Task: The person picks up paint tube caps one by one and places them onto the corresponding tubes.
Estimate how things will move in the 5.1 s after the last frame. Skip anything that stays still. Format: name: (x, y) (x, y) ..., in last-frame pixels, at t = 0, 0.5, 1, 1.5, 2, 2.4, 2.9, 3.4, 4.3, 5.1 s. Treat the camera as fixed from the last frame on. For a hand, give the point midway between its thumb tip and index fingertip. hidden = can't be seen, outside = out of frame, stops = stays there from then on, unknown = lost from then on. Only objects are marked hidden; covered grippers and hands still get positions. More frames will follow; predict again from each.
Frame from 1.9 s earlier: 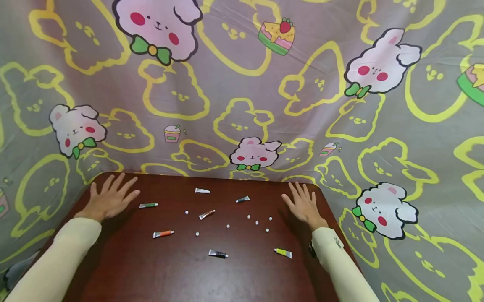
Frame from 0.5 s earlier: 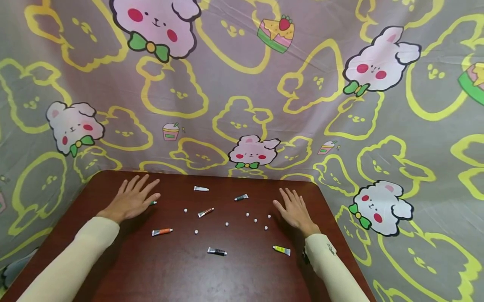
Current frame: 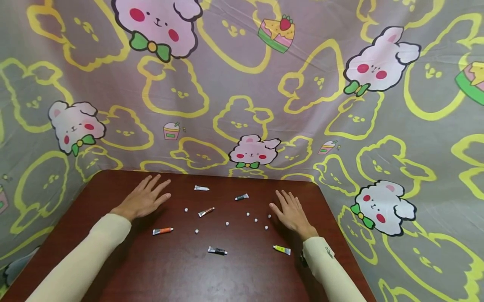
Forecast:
left hand: (168, 189) (181, 192) (196, 197) (202, 203) (211, 209) (218, 215) (225, 221) stops
right hand: (274, 198) (272, 202) (271, 206) (271, 211) (271, 218) (271, 225) (275, 237) (277, 245) stops

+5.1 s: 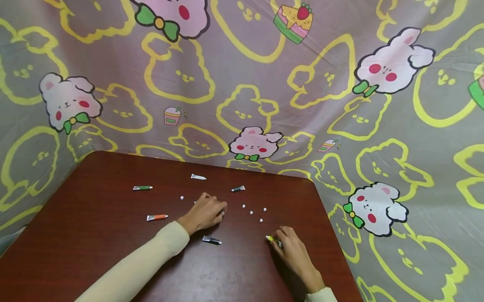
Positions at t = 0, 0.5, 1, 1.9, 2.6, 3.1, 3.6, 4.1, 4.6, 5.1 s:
yellow paint tube: (274, 240) (267, 237) (260, 237) (251, 237) (248, 239) (244, 239) stops
small white cap: (223, 213) (226, 216) (228, 220) (229, 226) (231, 232) (232, 234) (234, 236) stops
left hand: (223, 214) (226, 218) (227, 223) (228, 228) (231, 233) (233, 236) stops
right hand: (273, 241) (266, 237) (261, 238) (250, 238) (247, 239) (244, 240) stops

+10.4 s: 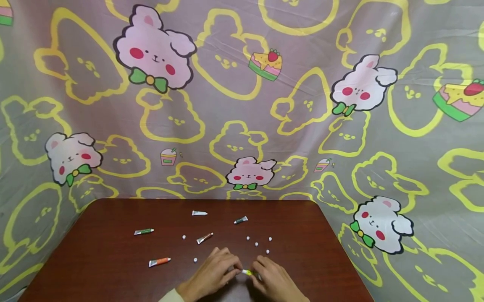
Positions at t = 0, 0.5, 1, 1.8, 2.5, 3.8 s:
left hand: (240, 273) (233, 272) (227, 265) (214, 260) (207, 258) (194, 257)
right hand: (252, 276) (256, 279) (257, 279) (255, 259) (252, 236) (248, 221)

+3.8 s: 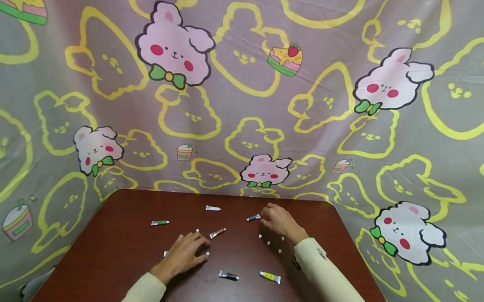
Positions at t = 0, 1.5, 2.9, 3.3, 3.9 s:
dark teal paint tube: (253, 217) (252, 218) (254, 222) (256, 227) (255, 234)
right hand: (262, 220) (250, 221) (255, 222) (256, 227) (255, 235)

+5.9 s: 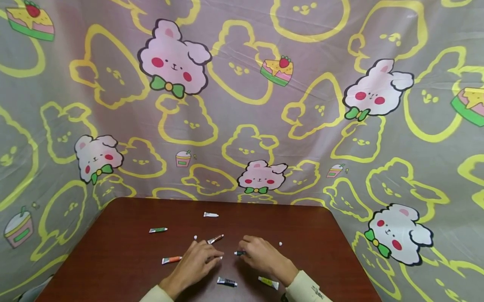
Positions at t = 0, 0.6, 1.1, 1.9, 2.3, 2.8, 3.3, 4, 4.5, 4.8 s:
dark teal paint tube: (240, 253) (237, 256) (235, 258) (231, 260) stops
right hand: (241, 255) (237, 258) (236, 261) (232, 262) stops

